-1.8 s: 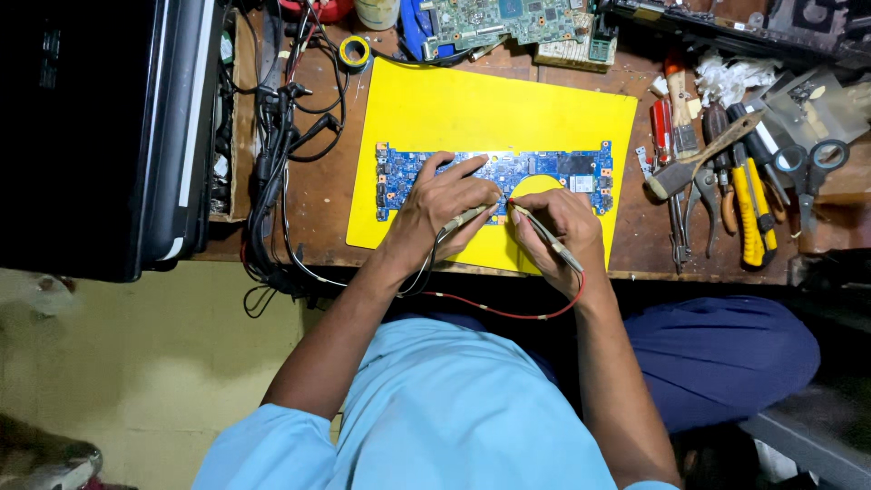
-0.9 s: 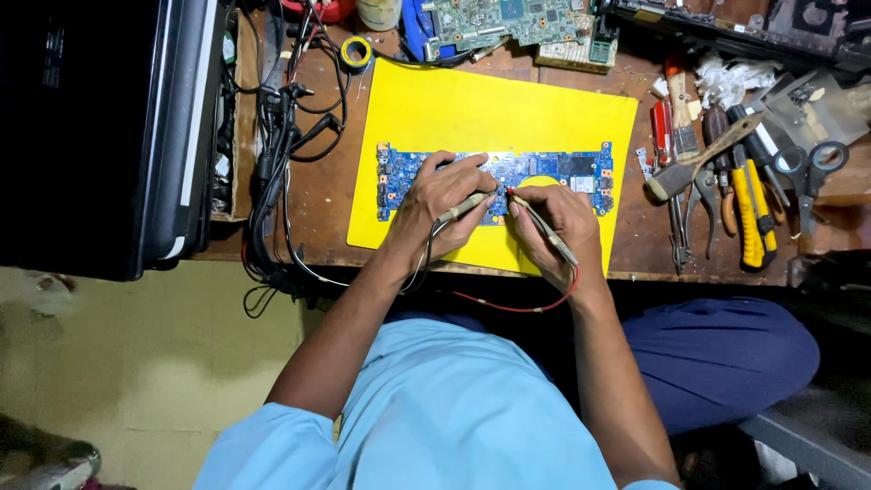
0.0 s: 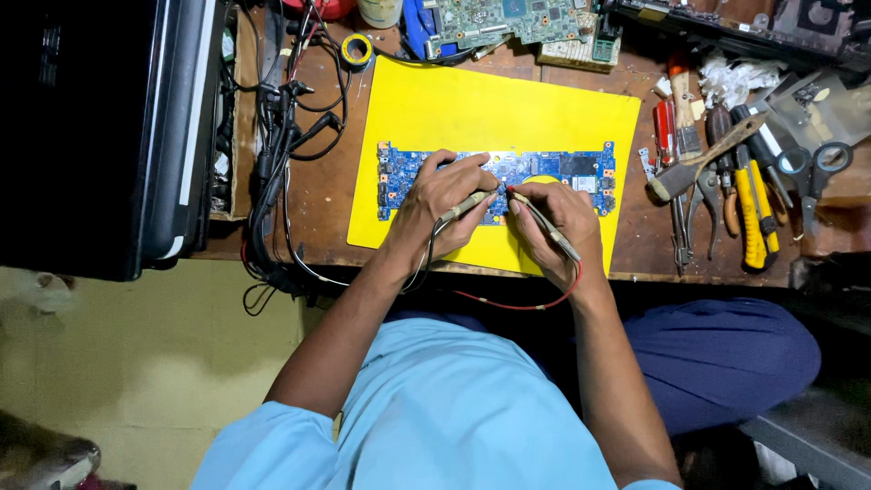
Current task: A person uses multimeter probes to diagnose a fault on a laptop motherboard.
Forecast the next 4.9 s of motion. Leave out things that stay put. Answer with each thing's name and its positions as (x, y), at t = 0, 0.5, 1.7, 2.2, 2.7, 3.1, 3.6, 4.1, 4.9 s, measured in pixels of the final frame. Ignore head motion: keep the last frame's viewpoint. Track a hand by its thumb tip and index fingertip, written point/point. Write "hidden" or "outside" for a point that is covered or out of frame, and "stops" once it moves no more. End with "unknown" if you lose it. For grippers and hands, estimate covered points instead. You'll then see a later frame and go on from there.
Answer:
multimeter probe with black lead: (467, 204) (465, 205) (458, 199) (457, 199) (459, 200) (458, 194) (457, 194) (449, 189) (440, 186)
left hand: (494, 197)/(496, 193) (494, 197)/(495, 193) (489, 196)/(490, 187) (490, 196)/(491, 187) (491, 197)/(491, 190) (491, 193)/(493, 182) (490, 194)/(493, 183) (485, 190)/(486, 180) (475, 183)/(475, 177)

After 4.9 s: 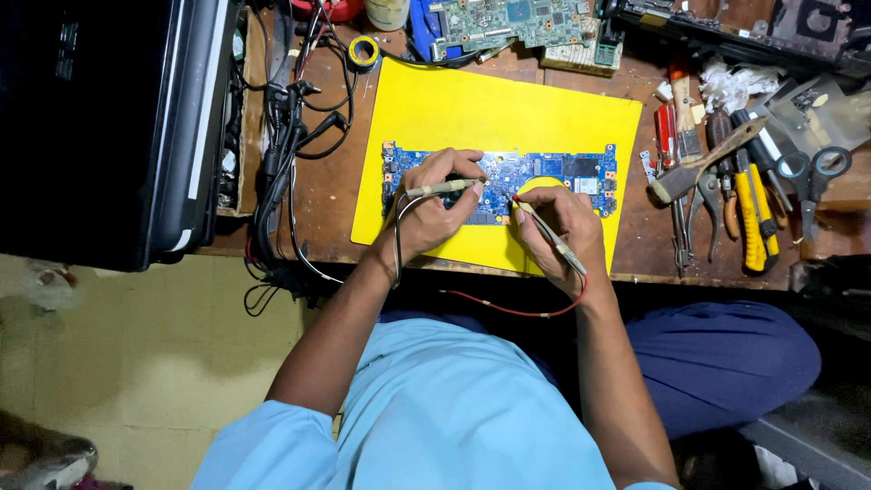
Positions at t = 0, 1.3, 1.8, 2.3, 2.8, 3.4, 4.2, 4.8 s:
multimeter probe with black lead: (445, 186) (455, 232) (460, 226) (463, 241) (467, 242) (468, 240) (489, 265) (407, 226)
multimeter probe with red lead: (551, 235) (561, 249) (572, 233) (553, 266) (548, 265) (545, 268) (511, 253) (326, 142)
left hand: (480, 184)/(479, 178) (485, 217)/(483, 209) (485, 214)/(483, 206) (491, 231)/(489, 224) (494, 232)/(492, 226) (495, 231)/(493, 226) (473, 243)/(503, 212) (322, 188)/(334, 150)
right hand: (521, 214)/(523, 202) (529, 223)/(528, 213) (533, 209)/(533, 198) (523, 237)/(523, 229) (519, 234)/(519, 229) (515, 236)/(517, 231) (501, 222)/(514, 200) (476, 232)/(505, 160)

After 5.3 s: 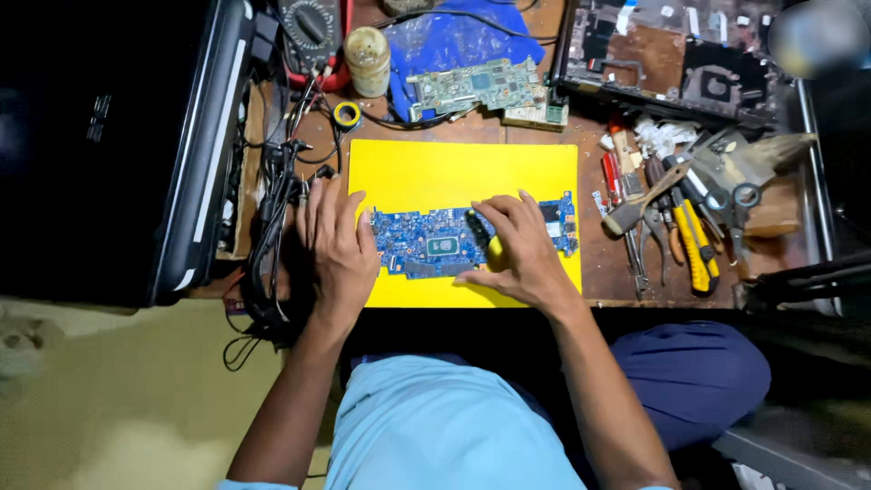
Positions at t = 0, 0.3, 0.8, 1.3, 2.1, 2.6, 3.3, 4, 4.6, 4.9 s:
blue laptop motherboard: (470, 235) (490, 225) (488, 221) (491, 211) (538, 222) (511, 216) (516, 219) stops
multimeter probe with black lead: (337, 240) (306, 227) stops
left hand: (362, 213)/(362, 197) (396, 206)/(385, 195) (386, 208)/(390, 201) (367, 198)/(372, 188) (390, 234)/(390, 207) (392, 232)/(398, 207) (388, 228)/(400, 204) (386, 226)/(403, 203) (386, 222)/(403, 200) (412, 239)/(420, 221)
right hand: (455, 282)/(471, 205) (466, 263)/(509, 200) (469, 253)/(508, 202) (577, 220)/(643, 202) (577, 238)/(593, 220) (522, 221)/(540, 200) (525, 225)/(538, 192) (526, 225)/(544, 190) (525, 225)/(541, 189) (524, 217)/(542, 181)

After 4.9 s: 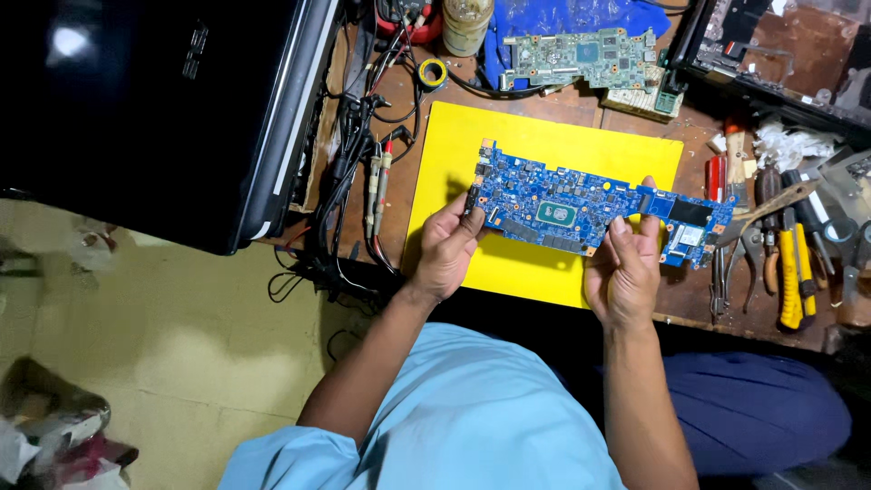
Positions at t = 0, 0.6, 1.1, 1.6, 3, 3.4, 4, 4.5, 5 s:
blue laptop motherboard: (596, 207) (597, 207) (598, 206) (596, 205) (595, 213) (598, 212) (591, 212) (613, 217) (609, 224)
left hand: (476, 214)/(486, 196) (478, 207)/(489, 221) (463, 208)/(486, 214) (463, 212)/(475, 194) (454, 203)/(475, 206) (447, 192)/(482, 183) (467, 196)/(481, 182) (480, 213)/(489, 195) (486, 231)/(479, 172)
right hand: (611, 215)/(639, 178) (613, 215)/(636, 192) (616, 211)/(636, 194) (616, 206)/(641, 184) (633, 213)/(637, 230) (632, 214)/(634, 227) (623, 221)/(622, 223) (662, 241)/(651, 190) (646, 242)/(653, 202)

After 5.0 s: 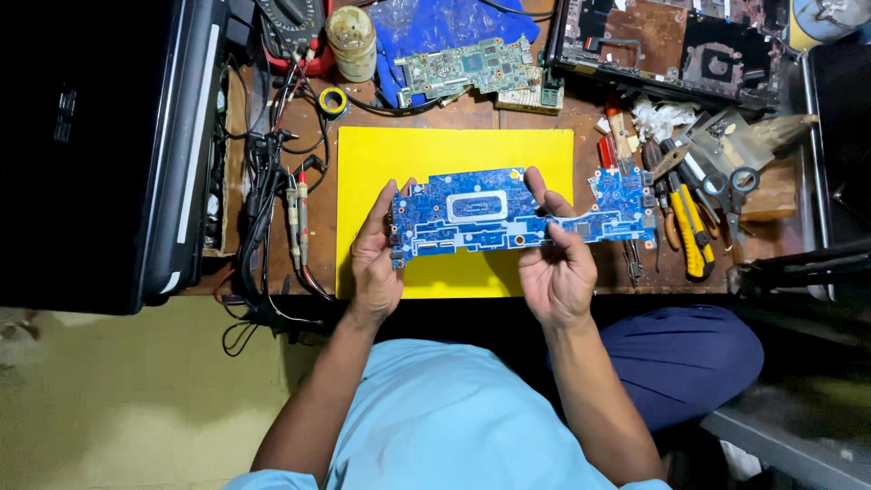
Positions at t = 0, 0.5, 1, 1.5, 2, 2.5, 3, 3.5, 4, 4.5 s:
blue laptop motherboard: (517, 214) (521, 217) (525, 221) (517, 220) (493, 210) (455, 214) (456, 209) (454, 209) (450, 217) (452, 224)
left hand: (411, 241)/(391, 186) (411, 239)/(385, 188) (407, 239)/(382, 192) (388, 231)/(373, 186) (476, 267)/(493, 267) (462, 241)/(481, 222) (451, 248)/(459, 210) (454, 247)/(461, 208) (463, 258)/(466, 217) (468, 263)/(459, 215)
right hand: (550, 224)/(549, 187) (558, 232)/(558, 198) (558, 239)/(560, 206) (546, 241)/(550, 204) (538, 226)/(549, 178) (567, 235)/(546, 200) (546, 248)/(627, 201) (534, 246)/(615, 198) (528, 241)/(590, 194) (528, 234)/(592, 191)

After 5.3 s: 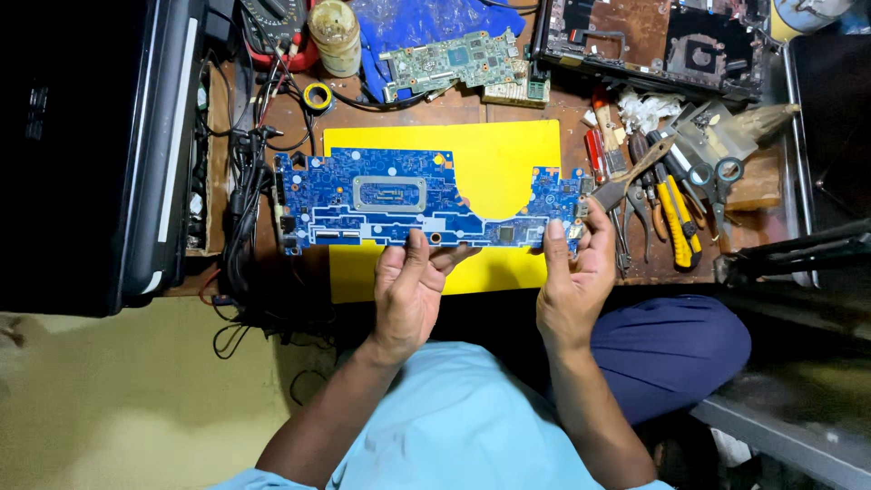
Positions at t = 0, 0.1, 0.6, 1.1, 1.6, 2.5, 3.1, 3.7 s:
blue laptop motherboard: (433, 201) (435, 202) (439, 202) (431, 203) (428, 203) (423, 205) (444, 201) (372, 230)
left hand: (420, 242)/(429, 219) (415, 242)/(426, 221) (413, 236)/(426, 214) (415, 236)/(430, 218) (415, 234)/(437, 225) (425, 245)/(445, 228) (419, 232)/(438, 216) (315, 216)/(340, 169)
right hand: (558, 225)/(586, 204) (562, 226)/(589, 203) (569, 226)/(589, 201) (554, 224)/(577, 192) (541, 224)/(570, 192) (513, 240)/(569, 187) (535, 235)/(590, 187) (521, 235)/(518, 209)

